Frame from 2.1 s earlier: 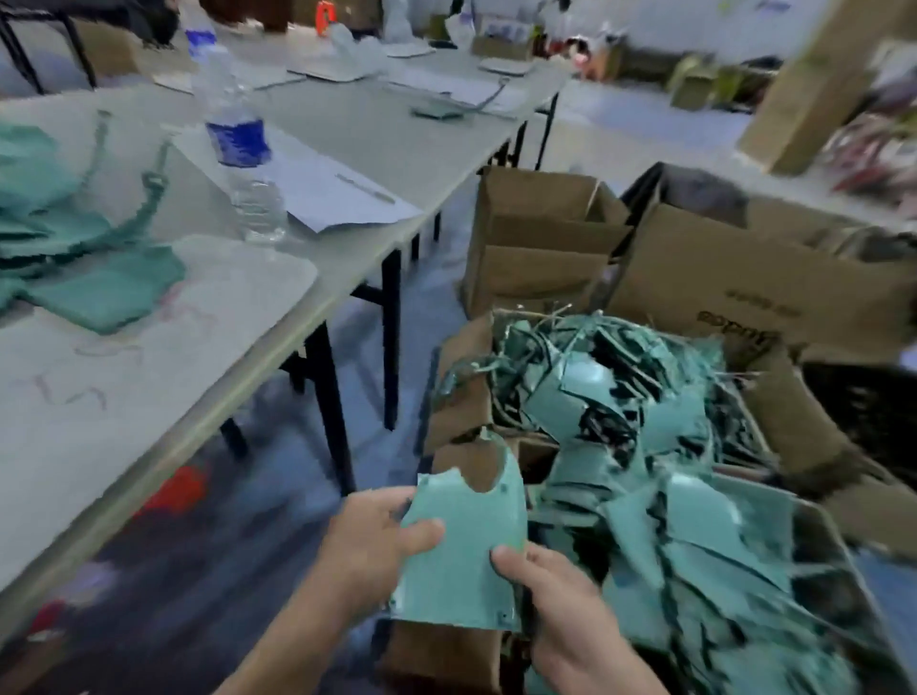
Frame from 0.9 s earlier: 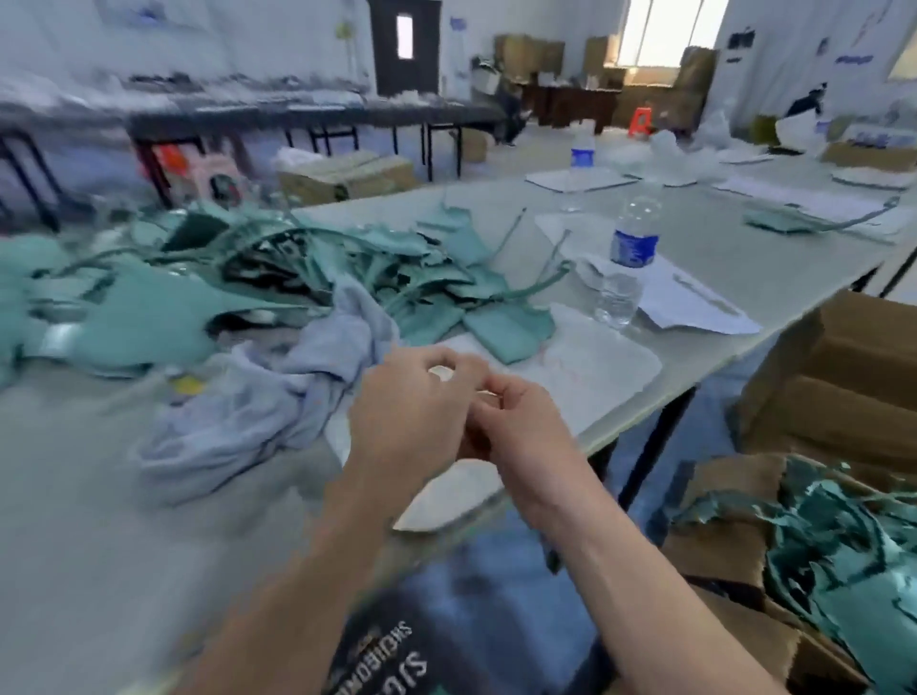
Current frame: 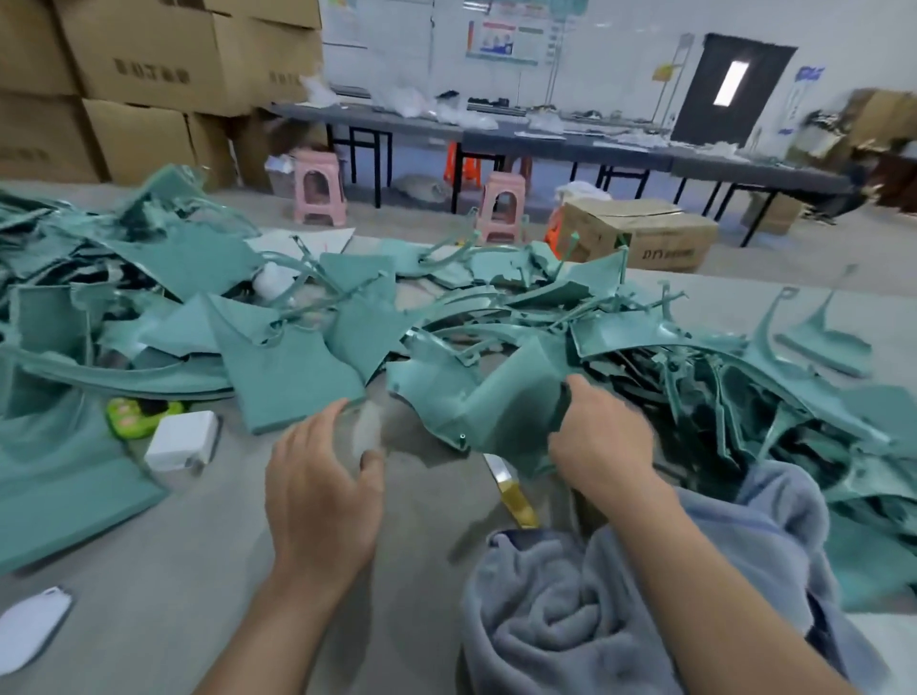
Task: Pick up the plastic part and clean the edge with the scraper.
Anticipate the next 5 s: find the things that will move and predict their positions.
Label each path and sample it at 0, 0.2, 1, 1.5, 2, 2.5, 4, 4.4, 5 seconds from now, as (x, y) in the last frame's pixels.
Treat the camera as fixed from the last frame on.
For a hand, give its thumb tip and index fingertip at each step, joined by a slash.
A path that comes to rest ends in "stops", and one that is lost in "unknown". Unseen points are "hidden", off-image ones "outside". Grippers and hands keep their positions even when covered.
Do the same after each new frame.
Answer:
green plastic part: (516, 406) (497, 432) (366, 399) (430, 420) (428, 429) (426, 463) (449, 453) (412, 493) (428, 505)
yellow-handled scraper: (513, 494) (513, 494) (513, 494) (492, 526) (498, 536) (473, 499) (595, 452) (519, 464) (585, 436)
left hand: (370, 456)/(339, 406) (403, 462)/(377, 407) (337, 446)/(334, 484) (385, 467)/(397, 439) (389, 480)/(403, 441) (410, 501)/(421, 456) (409, 477)/(419, 475) (389, 471)/(394, 467) (408, 484)/(422, 475)
right hand: (559, 430)/(564, 396) (546, 435)/(557, 410) (518, 460)/(540, 480) (494, 510)/(512, 501) (512, 527)/(509, 528) (480, 502)/(494, 540) (591, 456)/(574, 486) (521, 466)/(548, 502) (587, 438)/(583, 476)

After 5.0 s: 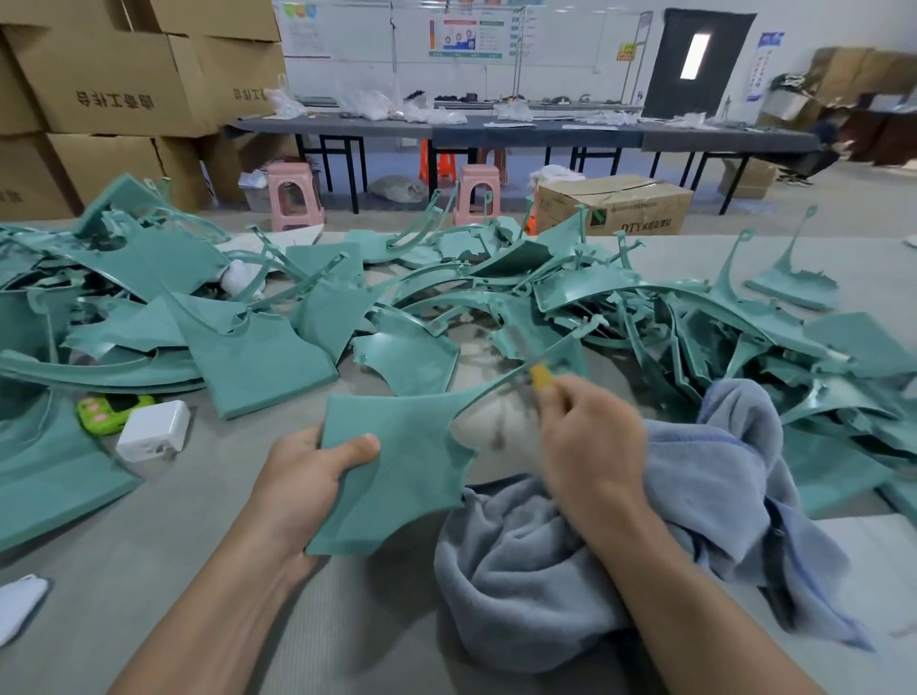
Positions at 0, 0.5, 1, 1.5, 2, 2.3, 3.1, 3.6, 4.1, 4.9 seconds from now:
green plastic part: (397, 461) (390, 461) (394, 463) (394, 462) (390, 467) (391, 469) (386, 468) (362, 443) (367, 447) (359, 427)
yellow-handled scraper: (539, 373) (542, 372) (473, 423) (470, 433) (476, 450) (481, 462) (475, 464) (461, 456) (458, 452) (407, 497)
left hand: (376, 443)/(388, 432) (372, 442)/(379, 436) (377, 443)/(390, 446) (372, 442)/(383, 441) (371, 449)/(384, 448) (374, 454)/(382, 452) (368, 451)/(378, 446) (344, 428)/(352, 419) (349, 431)/(356, 429) (319, 421)/(342, 416)
right hand: (549, 381)/(548, 419) (552, 382)/(553, 420) (494, 432)/(504, 452) (484, 442)/(489, 462) (492, 447)/(473, 438) (491, 456)/(465, 441) (490, 460)/(465, 452) (478, 458)/(462, 451) (478, 460)/(488, 477) (427, 506)/(451, 524)

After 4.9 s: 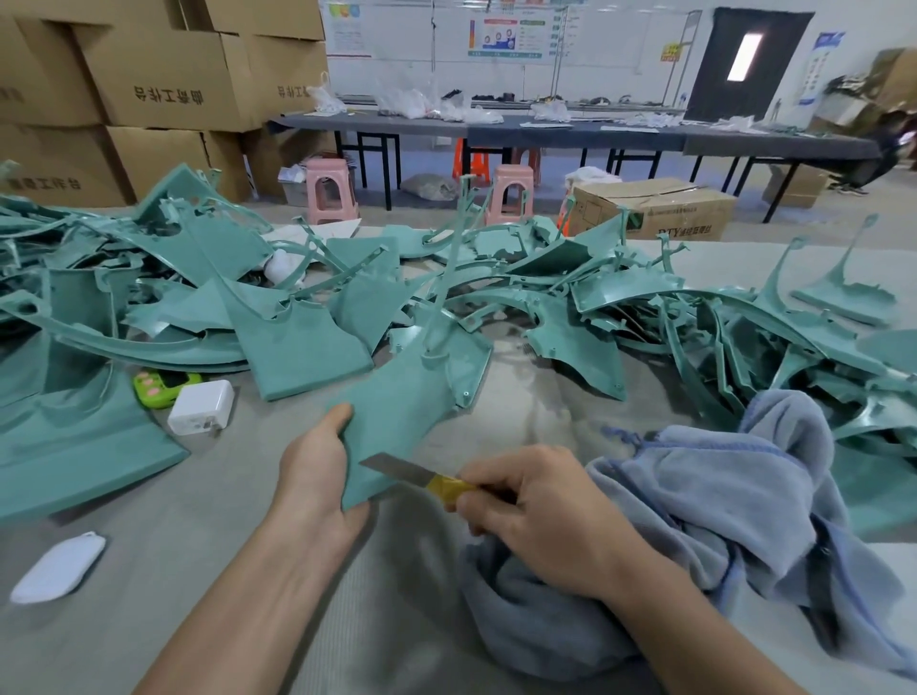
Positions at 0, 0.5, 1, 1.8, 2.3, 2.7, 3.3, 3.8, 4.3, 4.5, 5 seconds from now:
green plastic part: (394, 416) (401, 418) (422, 420) (437, 388) (428, 393) (430, 410) (439, 426) (438, 420) (475, 438) (474, 433) (465, 408)
yellow-handled scraper: (441, 486) (490, 415) (494, 407) (600, 350) (495, 417) (525, 407) (467, 432) (485, 421) (555, 378) (552, 379) (513, 387)
left hand: (356, 407)/(378, 404) (372, 412)/(377, 420) (391, 407)/(407, 404) (391, 444)/(413, 391) (384, 445)/(406, 400) (396, 447)/(421, 390) (436, 425)/(443, 426) (437, 415)/(444, 413) (463, 411)/(451, 405) (463, 408)/(426, 340) (448, 407)/(420, 437)
right hand: (460, 496)/(483, 516) (498, 431)/(513, 461) (484, 432)/(471, 448) (576, 378)/(555, 397) (501, 442)/(501, 473) (529, 432)/(521, 460) (474, 447)/(487, 488) (496, 431)/(510, 468) (542, 401)/(528, 417) (539, 398)/(531, 410) (505, 412)/(498, 445)

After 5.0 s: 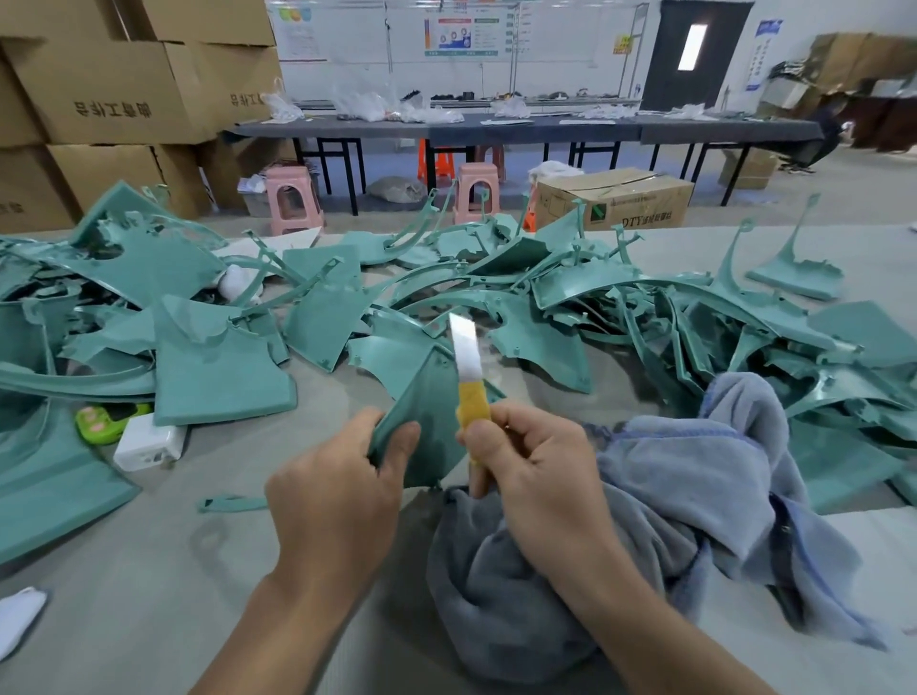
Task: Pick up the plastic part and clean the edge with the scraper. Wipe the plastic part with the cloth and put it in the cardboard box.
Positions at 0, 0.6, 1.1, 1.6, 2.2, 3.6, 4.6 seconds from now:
green plastic part: (427, 418) (438, 415) (427, 456) (422, 409) (421, 384) (406, 399) (365, 414)
yellow-handled scraper: (471, 394) (522, 423) (506, 411) (489, 408) (490, 401) (590, 384) hidden
grey-blue cloth: (652, 509) (652, 509) (652, 509) (652, 509) (652, 509) (652, 509) (658, 485)
left hand: (409, 420)/(384, 452) (412, 423)/(383, 451) (372, 433)/(404, 422) (495, 452)/(431, 369) (513, 472)/(421, 358) (369, 430)/(371, 409) (364, 457)/(380, 430)
right hand: (464, 421)/(461, 455) (525, 430)/(539, 466) (503, 436)/(496, 450) (485, 430)/(478, 442) (480, 431)/(469, 434) (597, 391)/(579, 430) (470, 375)/(473, 390)

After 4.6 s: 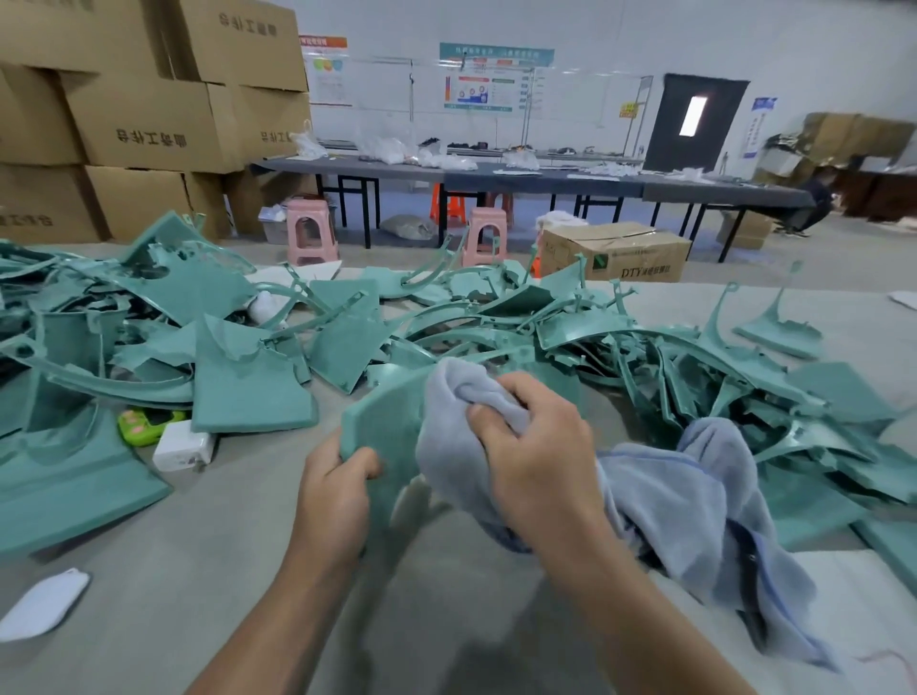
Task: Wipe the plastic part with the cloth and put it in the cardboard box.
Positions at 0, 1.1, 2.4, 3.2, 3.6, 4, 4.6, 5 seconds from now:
green plastic part: (387, 430) (415, 443) (390, 443) (413, 480) (426, 446) (352, 436) (455, 471) (429, 450)
grey-blue cloth: (630, 494) (587, 480) (623, 503) (603, 493) (636, 495) (679, 492) (670, 488) (670, 488)
left hand: (383, 468)/(398, 445) (392, 473)/(406, 420) (342, 423)/(364, 400) (417, 471)/(411, 496) (415, 462)/(425, 450) (325, 421)/(324, 442) (420, 452)/(376, 397) (404, 423)/(412, 460)
right hand: (481, 401)/(482, 414) (530, 358)/(531, 361) (442, 435)/(444, 467) (419, 428)/(414, 442) (512, 408)/(505, 420) (596, 416)/(585, 411) (468, 465)/(455, 442) (437, 471)/(464, 387)

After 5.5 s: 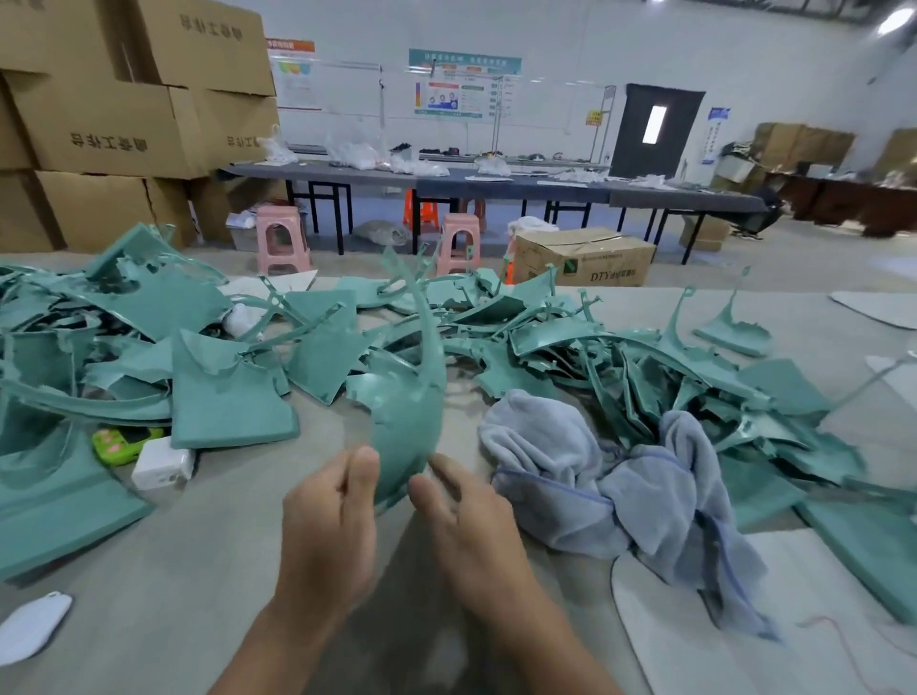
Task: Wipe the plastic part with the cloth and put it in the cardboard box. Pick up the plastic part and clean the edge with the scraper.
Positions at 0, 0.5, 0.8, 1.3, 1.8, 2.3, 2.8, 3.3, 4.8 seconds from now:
green plastic part: (405, 427) (605, 530) outside hidden hidden hidden hidden hidden hidden
green plastic part: (375, 384) (375, 384) (375, 384) (375, 384) (375, 384) (375, 384) (375, 384) (386, 392) (440, 463)
left hand: (369, 450)/(379, 475) (577, 528)/(571, 471) outside unknown
right hand: (406, 476)/(406, 472) (634, 562)/(618, 532) outside unknown

